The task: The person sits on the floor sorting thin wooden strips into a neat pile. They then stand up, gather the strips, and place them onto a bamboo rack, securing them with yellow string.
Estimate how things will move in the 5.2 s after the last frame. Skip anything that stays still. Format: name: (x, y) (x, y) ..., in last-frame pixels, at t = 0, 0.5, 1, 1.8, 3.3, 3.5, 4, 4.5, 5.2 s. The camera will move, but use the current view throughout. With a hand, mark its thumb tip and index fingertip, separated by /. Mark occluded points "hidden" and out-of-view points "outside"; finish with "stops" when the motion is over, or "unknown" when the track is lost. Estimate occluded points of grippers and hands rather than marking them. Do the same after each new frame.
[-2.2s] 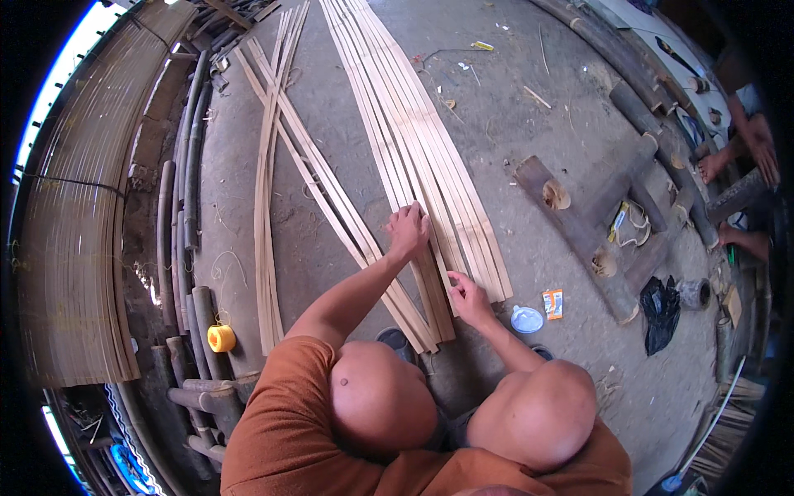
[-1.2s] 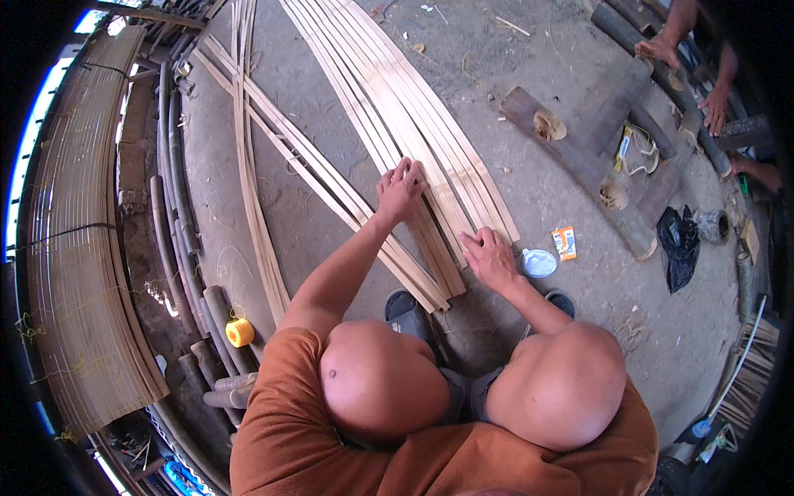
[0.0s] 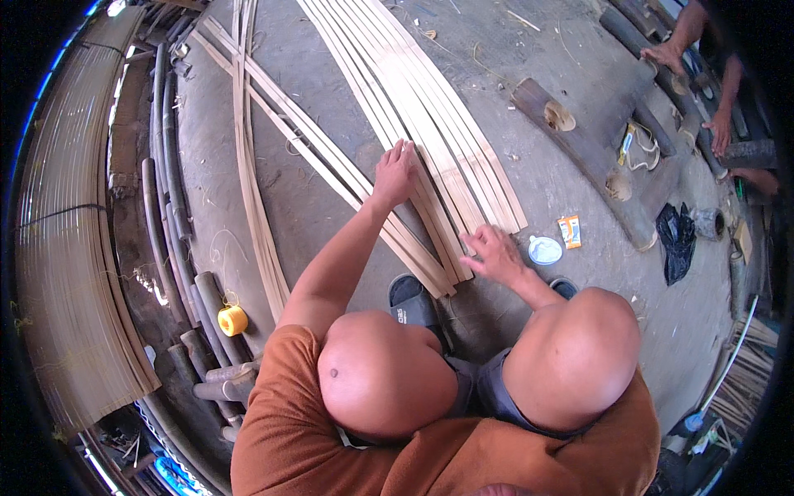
thin bamboo strip: (368, 105) (367, 108) (366, 105) (364, 102) (363, 103) (369, 107) (312, 72) (279, 102) (260, 98)
left hand: (413, 170)/(411, 145) (401, 168)/(392, 153) (407, 169)/(388, 156) (404, 160)/(387, 155) (394, 154)/(383, 149) (393, 153)/(384, 148) (343, 131)/(351, 131) (341, 165)/(347, 166) (279, 177)/(294, 183)
right hand: (469, 259)/(468, 237) (460, 261)/(467, 245) (457, 244)/(463, 232) (463, 242)/(459, 229) (459, 244)/(448, 231) (459, 242)/(449, 229) (452, 249)/(451, 225) (449, 233)/(453, 214) (444, 232)/(451, 220)

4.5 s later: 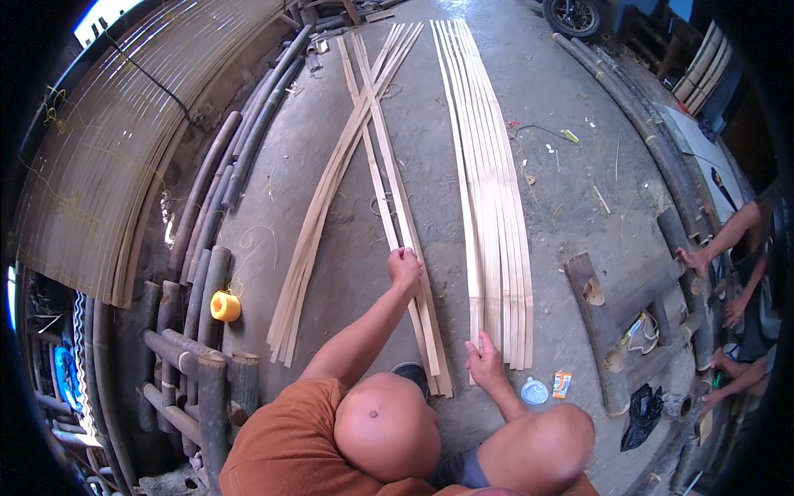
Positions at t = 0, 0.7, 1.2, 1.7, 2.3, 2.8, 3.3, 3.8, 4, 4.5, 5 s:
thin bamboo strip: (388, 161) (378, 147) (333, 163) hidden hidden hidden hidden hidden hidden hidden hidden
thin bamboo strip: (460, 167) (460, 167) (465, 168) (425, 154) hidden hidden hidden hidden hidden hidden hidden
thin bamboo strip: hidden hidden hidden hidden (477, 192) (475, 188) (423, 163) (319, 187) (317, 186) hidden hidden
thin bamboo strip: hidden hidden hidden hidden hidden (483, 190) (481, 182) (421, 168) (394, 184) hidden hidden
left hand: (410, 247)/(413, 250) (358, 223)/(365, 236) (277, 244)/(271, 245) (398, 248)/(395, 235) (481, 296)/(472, 291) (476, 295)/(476, 298) (407, 254)/(411, 263) (287, 271)/(279, 266) (305, 269)/(295, 258) (483, 303)/(477, 292) (480, 289)/(480, 292)
right hand: (470, 347)/(479, 334) (463, 344)/(474, 337) (470, 344)/(481, 332) (456, 336)/(460, 319) (481, 342)/(481, 338) (482, 353)/(489, 339) (477, 349)/(491, 327) (452, 354)/(459, 333) (434, 356)/(440, 336) (495, 347)/(497, 341) (501, 353)/(510, 338)

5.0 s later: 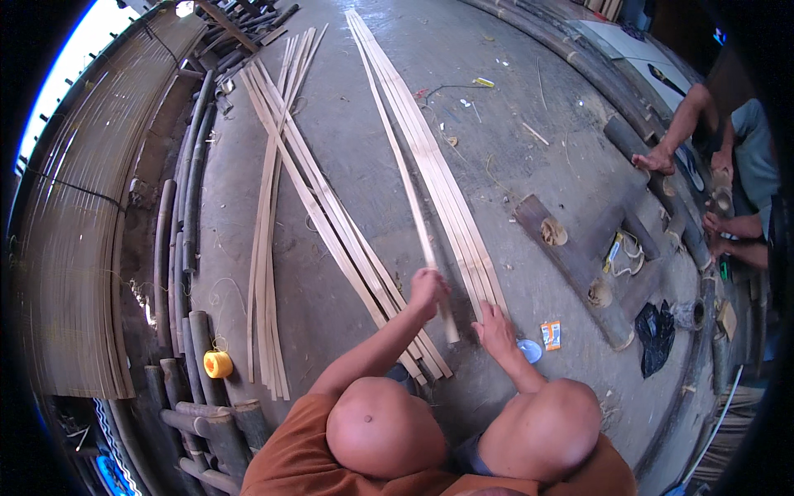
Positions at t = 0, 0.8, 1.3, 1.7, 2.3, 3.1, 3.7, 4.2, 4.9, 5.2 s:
thin bamboo strip: (402, 161) (251, 211) hidden hidden hidden hidden hidden hidden hidden hidden
thin bamboo strip: (422, 161) (366, 164) (325, 200) hidden hidden hidden hidden hidden hidden hidden
thin bamboo strip: hidden (424, 160) (424, 160) (424, 160) (369, 153) (257, 206) hidden hidden hidden hidden
thin bamboo strip: hidden (431, 158) (431, 158) (431, 158) (422, 152) (337, 172) (311, 195) hidden hidden hidden
thin bamboo strip: (445, 156) (445, 156) (445, 156) (445, 156) (445, 156) (445, 156) (445, 156) (428, 131) outside hidden
left hand: (434, 268)/(435, 270) (250, 327)/(244, 328) (335, 281)/(329, 271) (457, 277)/(451, 270) (386, 254)/(391, 260) (248, 317)/(234, 312) (318, 283)/(309, 253) (451, 417)/(470, 377) (441, 440)/(425, 415) (357, 472)/(384, 456)
right hand: (478, 323)/(482, 305) (441, 334)/(444, 310) (432, 338)/(433, 326) (490, 323)/(498, 307) (474, 319)/(482, 307) (438, 342)/(439, 319) (461, 319)/(465, 306) (494, 301)/(500, 288) (582, 220)/(581, 239) unknown

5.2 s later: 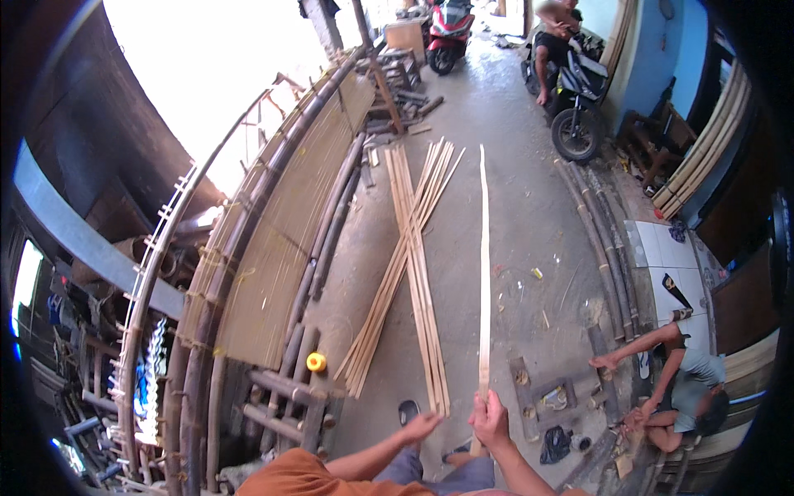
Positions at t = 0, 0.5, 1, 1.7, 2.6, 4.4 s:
thin bamboo strip: (485, 267) (361, 182) (218, 203) (232, 166) (229, 187) (274, 129)
left hand: (441, 416)/(439, 419) (367, 288)/(375, 282) (195, 261)/(204, 264) (202, 242)/(207, 250) (187, 266)/(188, 269) (358, 189)/(356, 188)
right hand: (478, 398)/(477, 400) (370, 366)/(370, 359) (454, 361)/(453, 364) (521, 351)/(520, 356) (492, 339)/(493, 344) (480, 317)/(478, 322)

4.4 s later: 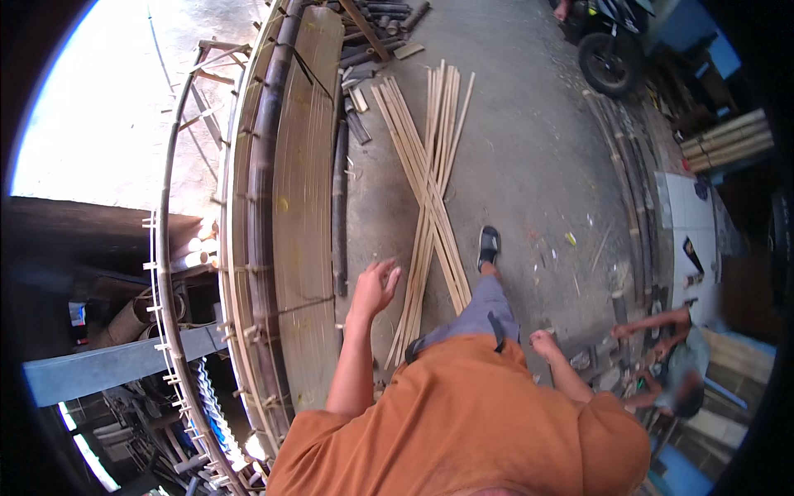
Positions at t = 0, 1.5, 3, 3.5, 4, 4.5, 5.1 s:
bundle of bamboo strips: (431, 201) (432, 208) (489, 176) stops
left hand: (396, 275)/(390, 265) (429, 212)/(427, 223) (445, 209)/(435, 212) (362, 231)/(360, 234) (338, 203)/(339, 208) (340, 78)/(336, 83) (305, 7)/(303, 10)
right hand: (529, 339)/(527, 342) (433, 212)/(435, 214) (518, 221)/(522, 223) (518, 204)/(523, 205) (493, 188)/(495, 193) (478, 108)/(479, 115) (444, 68)/(445, 74)

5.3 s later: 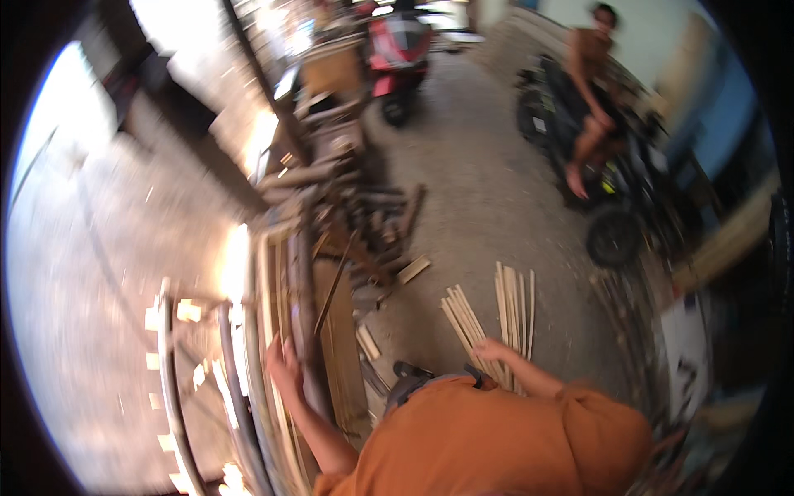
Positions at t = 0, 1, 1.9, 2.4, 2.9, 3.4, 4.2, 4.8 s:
thin bamboo strip: (284, 428) (284, 428) (284, 428) (284, 428) (284, 428) (303, 454) (321, 455) (322, 436)
yellow string: (280, 300) (291, 295) (331, 257) (327, 247) (296, 296) (382, 269) (301, 306) (297, 297)
left hand: (287, 343)/(278, 335) (296, 318)/(279, 309) (309, 273)/(274, 258) (267, 317)/(235, 310) (273, 334)/(249, 326) (263, 340)/(255, 335) (283, 323)/(281, 325) (286, 308)/(282, 311)
right hand: (473, 347)/(475, 349) (304, 303)/(315, 292) (548, 177)/(573, 167) (310, 295)/(313, 266) (316, 300)/(318, 300) (505, 185)/(511, 199) (327, 313)/(330, 317) (306, 253)/(302, 260)

